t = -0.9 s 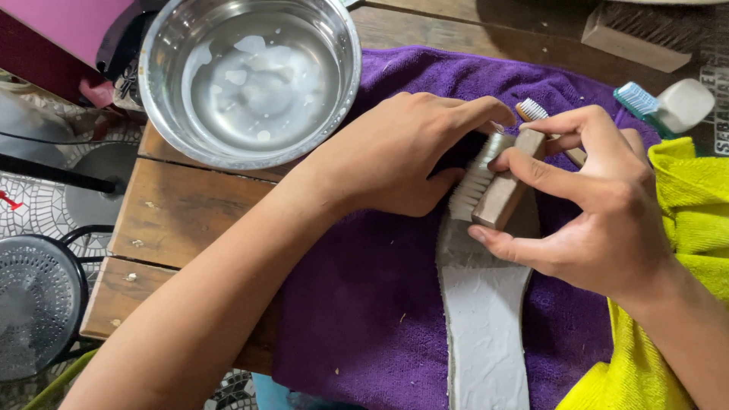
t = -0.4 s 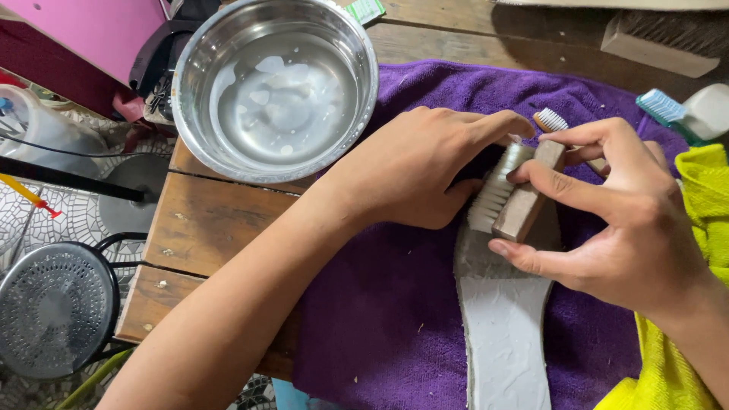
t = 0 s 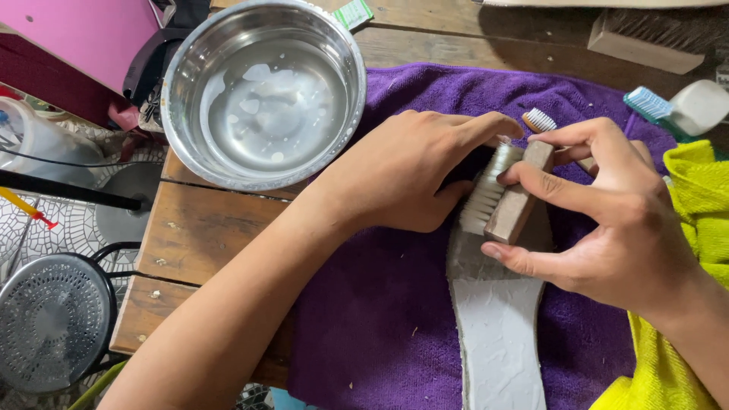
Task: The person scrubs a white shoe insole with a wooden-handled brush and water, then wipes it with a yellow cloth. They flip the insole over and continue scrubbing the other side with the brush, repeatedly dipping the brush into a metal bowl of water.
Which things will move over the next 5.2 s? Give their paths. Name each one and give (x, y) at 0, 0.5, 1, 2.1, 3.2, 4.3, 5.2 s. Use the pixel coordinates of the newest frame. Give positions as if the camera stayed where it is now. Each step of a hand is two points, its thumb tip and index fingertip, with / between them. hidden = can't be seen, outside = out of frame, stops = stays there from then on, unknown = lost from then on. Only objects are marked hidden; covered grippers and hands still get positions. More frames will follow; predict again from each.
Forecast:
wooden scrub brush with white bristles: (509, 191) (508, 194) (499, 215) (489, 236) (546, 206) (563, 246) (563, 243)
left hand: (463, 187)/(519, 134) (465, 191)/(519, 135) (467, 194)/(527, 134) (469, 190)/(526, 134) (462, 193)/(500, 161) (460, 193)/(494, 173) (460, 190)/(496, 172)
right hand: (489, 247)/(510, 179) (483, 256)/(507, 193) (474, 266)/(502, 201) (472, 287)/(488, 218) (527, 269)/(536, 211) (555, 303)/(545, 243) (557, 296)/(547, 236)

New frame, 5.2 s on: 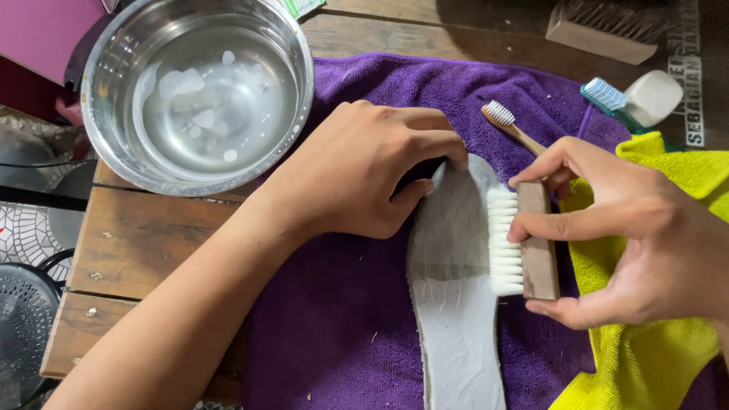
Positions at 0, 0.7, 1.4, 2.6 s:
wooden scrub brush with white bristles: (525, 241) (509, 233) (477, 245) (459, 231)
left hand: (421, 189)/(457, 170) (423, 190)/(460, 169) (420, 192)/(459, 171) (420, 192)/(458, 149)
right hand: (520, 295)/(509, 235) (500, 303)/(497, 240) (457, 311)/(464, 246) (439, 269)/(456, 212)

